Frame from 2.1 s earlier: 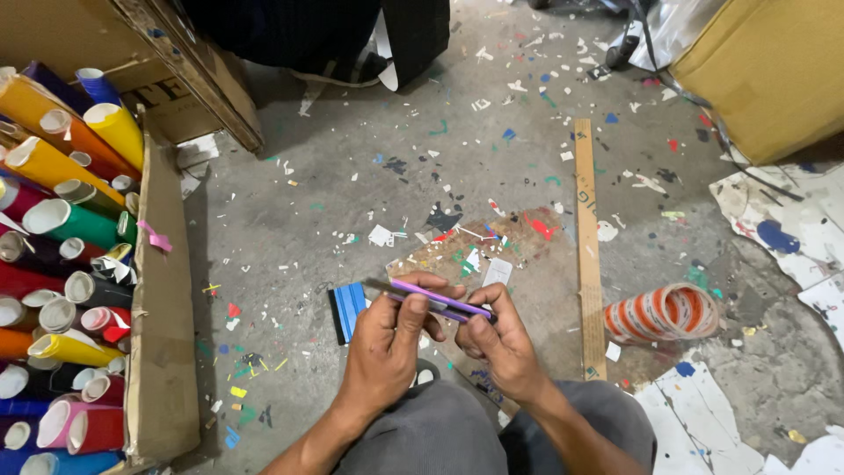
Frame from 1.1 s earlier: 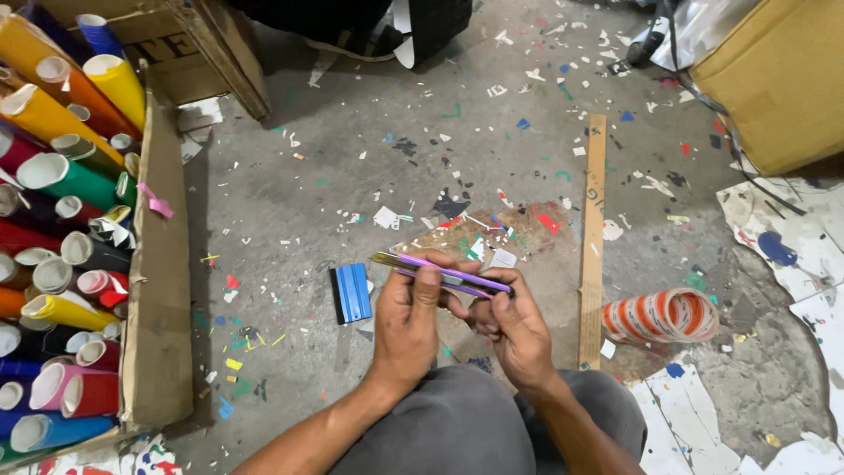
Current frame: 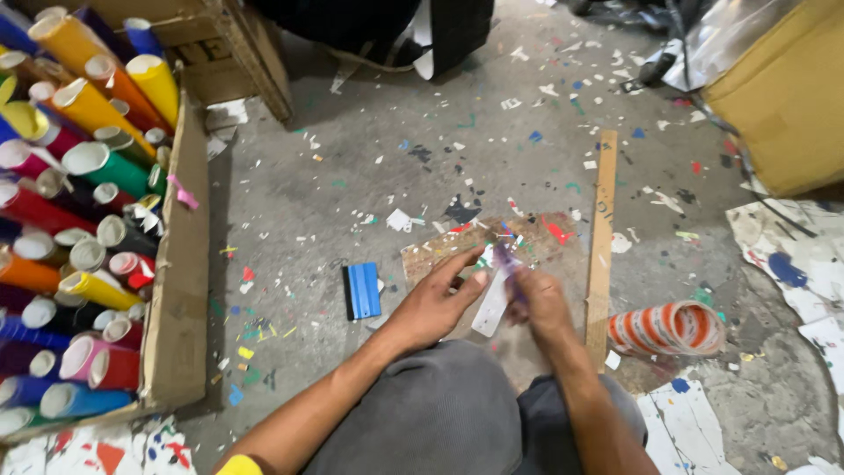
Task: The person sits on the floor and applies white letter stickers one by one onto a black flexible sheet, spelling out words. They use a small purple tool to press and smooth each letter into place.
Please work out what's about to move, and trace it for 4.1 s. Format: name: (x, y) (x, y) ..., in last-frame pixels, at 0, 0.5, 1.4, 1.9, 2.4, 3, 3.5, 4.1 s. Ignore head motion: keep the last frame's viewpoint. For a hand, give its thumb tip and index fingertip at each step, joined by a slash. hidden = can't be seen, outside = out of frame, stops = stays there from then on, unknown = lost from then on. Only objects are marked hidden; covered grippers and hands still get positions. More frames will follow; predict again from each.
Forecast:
purple utility knife: (508, 270) (575, 206) (528, 194) (515, 201) (529, 198) (532, 205) (531, 215) (529, 221)
left hand: (481, 278)/(480, 250) (413, 311)/(403, 268) (459, 322)/(448, 276) (437, 301)/(442, 281) (443, 305)/(446, 278) (451, 314)/(443, 277) (437, 305)/(447, 282) (441, 292)/(446, 282)
right hand: (522, 269)/(508, 294) (568, 213)/(561, 202) (527, 203)/(529, 208) (523, 213)/(524, 224) (532, 213)/(535, 212) (534, 219)/(537, 215) (534, 226)/(536, 223) (531, 231)/(534, 231)

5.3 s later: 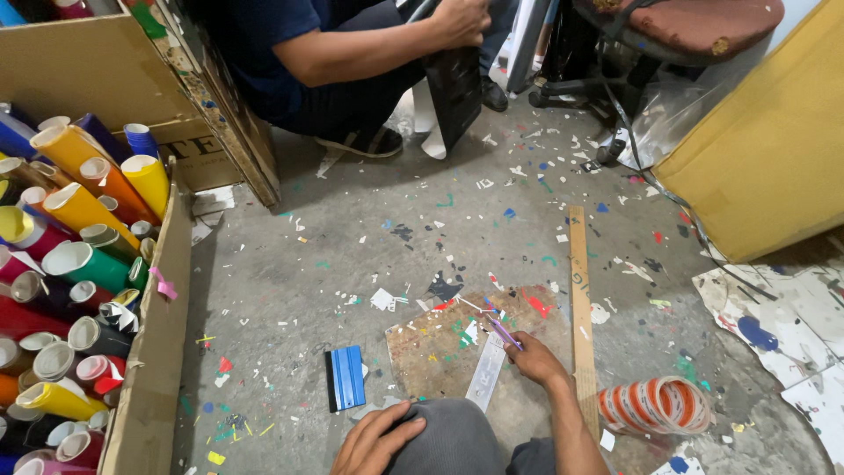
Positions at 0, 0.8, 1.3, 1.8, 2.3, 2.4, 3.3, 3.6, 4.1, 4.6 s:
purple utility knife: (504, 332) (501, 337) (495, 342) (487, 342) (488, 342) (486, 344) (500, 330) (519, 332) (577, 327) (566, 340)
blue squeegee: (346, 379) (346, 379) (346, 379) (346, 379) (346, 379) (346, 379) (346, 379) (346, 379) (346, 379) (364, 404)
left hand: (413, 456)/(417, 422) (415, 444)/(421, 413) (417, 438)/(419, 400) (424, 451)/(413, 401) (423, 458)/(411, 406) (422, 464)/(411, 411) outside/(409, 426) (397, 411)/(393, 396) (388, 456)/(371, 423) (349, 412)/(313, 394)
right hand: (506, 344)/(508, 343) (503, 348)/(504, 347) (496, 348)/(502, 353) (490, 354)/(501, 356) (489, 352)/(502, 361) (489, 347)/(504, 365) (493, 342)/(508, 342) (515, 340)/(524, 337) (564, 335)/(565, 354) (552, 346)/(556, 364)

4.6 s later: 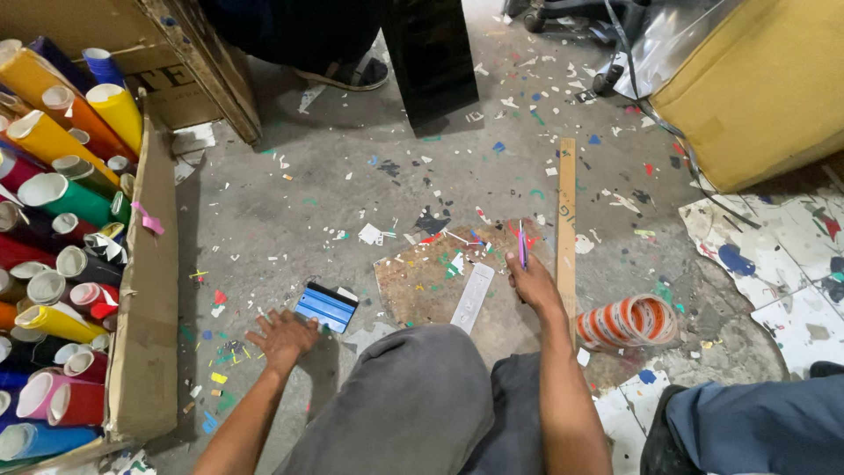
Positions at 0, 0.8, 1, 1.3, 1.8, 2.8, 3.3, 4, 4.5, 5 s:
purple utility knife: (522, 247) (553, 188) (578, 212) (652, 271) (661, 314) (654, 229) (665, 226) (663, 223) (573, 134) (527, 103)
glossy black vinyl sheet: (430, 59) (430, 59) (430, 59) (430, 59) (362, 46) (434, 71) (408, 77) (367, 87) (388, 91) (426, 136)
orange and white tape roll: (626, 323) (626, 323) (626, 323) (620, 285) (633, 316) (625, 217) (617, 221) (577, 179) stops
blue squeegee: (326, 307) (327, 223) (327, 223) (327, 223) hidden hidden hidden hidden hidden hidden
left hand: (320, 322)/(286, 308) (361, 211)/(353, 203) (358, 201)/(345, 193) (367, 133)/(327, 118) (379, 129)/(368, 127) (431, 165)/(441, 178) (420, 188)/(420, 201) (352, 78)/(347, 80) (331, 76)/(340, 74) (386, 167)/(401, 166)
right hand: (508, 252)/(513, 271) (540, 178)/(530, 189) (567, 201)/(561, 220) (610, 274)/(634, 277) (607, 300)/(629, 294) (627, 227)/(653, 231) (633, 221)/(658, 216) (639, 190)/(658, 189) (578, 96)/(562, 89) (494, 140)/(521, 124)

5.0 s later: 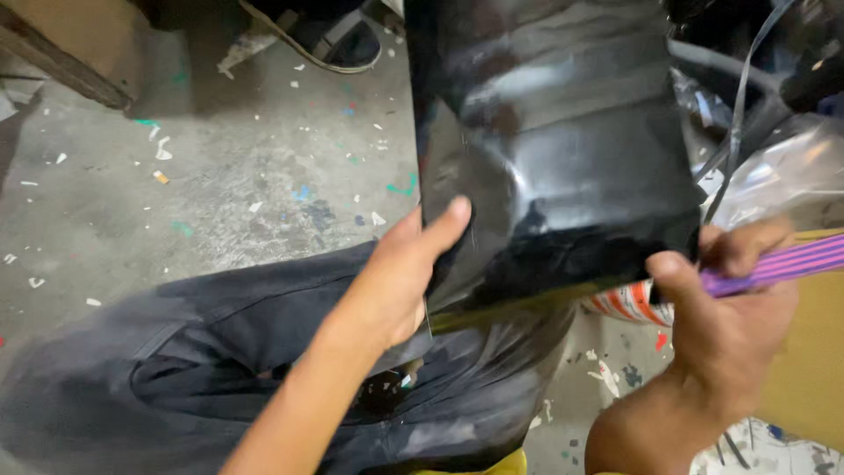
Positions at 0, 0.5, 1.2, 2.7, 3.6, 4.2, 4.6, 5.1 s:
purple utility knife: (778, 265) (741, 317) (678, 346) (592, 310) (564, 302) (525, 316) (523, 310) (527, 308)
glossy black vinyl sheet: (547, 152) (539, 206) (539, 222) (540, 244) (545, 238) (543, 231) (552, 237) (552, 241)
left hand: (462, 203)/(481, 191) (473, 301)/(453, 240) (471, 304)/(462, 286) (488, 306)/(455, 273) (488, 291)/(490, 287) (489, 290)/(498, 291) stops
right hand: (661, 263)/(728, 277) (633, 315)/(682, 331) (630, 356)/(652, 333) (578, 321)/(597, 288) (556, 318)/(572, 278) (528, 328)/(525, 287) (528, 329)/(526, 288) (535, 321)/(530, 285)

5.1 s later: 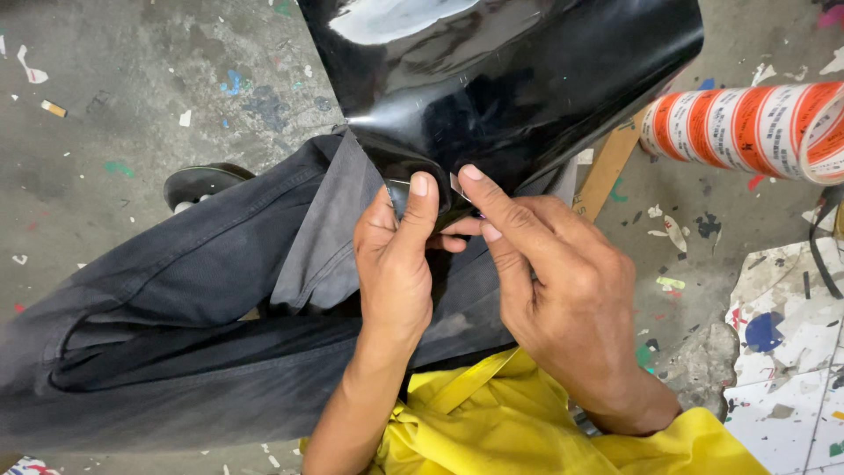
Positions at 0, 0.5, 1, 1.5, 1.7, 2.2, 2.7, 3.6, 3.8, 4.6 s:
purple utility knife: (472, 205) (476, 200) (480, 196) (456, 299) (480, 269) (548, 184) (524, 174) (550, 186) (508, 170) (458, 292)
glossy black vinyl sheet: (494, 82) (491, 81) (488, 82) (487, 73) (487, 66) (453, 74) (460, 86) (453, 85) (450, 87) (464, 77)
small black vinyl strip: hidden hidden hidden (425, 249) (382, 249) (405, 258) (410, 256) (422, 253) (423, 253) (433, 253)
left hand: (419, 177)/(450, 179) (422, 179)/(445, 175) (427, 179)/(449, 171) (424, 176)/(440, 168) (404, 173)/(428, 169) (436, 187)/(414, 181) (439, 179)/(416, 173) (447, 180)/(422, 170) (446, 180)/(421, 169) (456, 181)/(428, 174)
right hand: (490, 219)/(469, 169) (491, 226)/(469, 170) (492, 215)/(474, 167) (485, 316)/(439, 263) (532, 285)/(495, 244) (553, 193)/(545, 135) (537, 194)/(531, 144) (518, 190)/(500, 135) (516, 185)/(500, 137) (475, 307)/(438, 267)

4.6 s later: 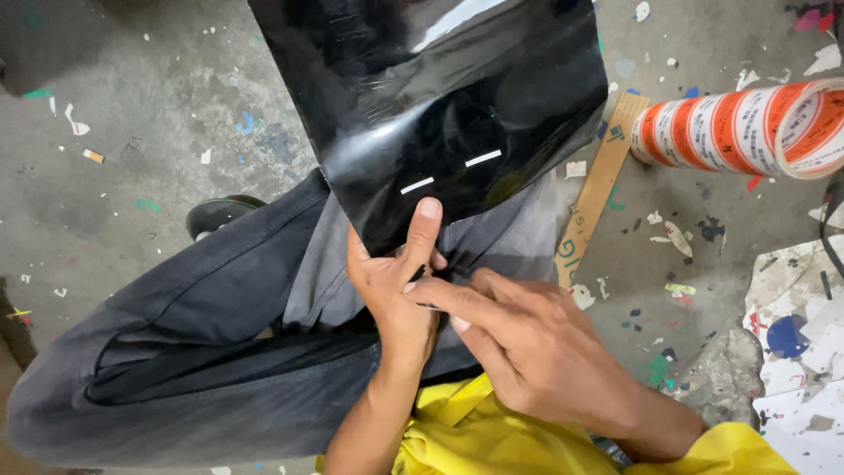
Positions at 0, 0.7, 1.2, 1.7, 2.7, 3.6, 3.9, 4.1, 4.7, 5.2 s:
purple utility knife: (442, 311) (517, 244) (512, 184) (492, 190) (533, 189) (553, 193) (506, 192) (495, 193) (502, 193) (538, 201)
glossy black vinyl sheet: (435, 106) (440, 103) (417, 117) (416, 116) (423, 123) (423, 119) (420, 120) (423, 120) (424, 124) (424, 113)
small black vinyl strip: (417, 274) (398, 283) hidden hidden hidden hidden hidden hidden (343, 303) (344, 326)
left hand: (433, 205)/(409, 198) (421, 210)/(396, 199) (396, 253)/(258, 282) (482, 231)/(457, 194) (488, 229)/(452, 187) (444, 190)/(436, 181) (440, 189)/(429, 178) (439, 191)/(428, 187) (329, 228)/(324, 222) (338, 245)/(341, 235)
right hand: (459, 325)/(421, 288) (498, 265)/(485, 174) (529, 197)/(496, 149) (537, 210)/(483, 166) (528, 211)/(460, 168) (520, 211)/(474, 171) (523, 212)/(483, 157) (520, 215)/(476, 169) (510, 223)/(482, 154) (507, 214)/(498, 148)

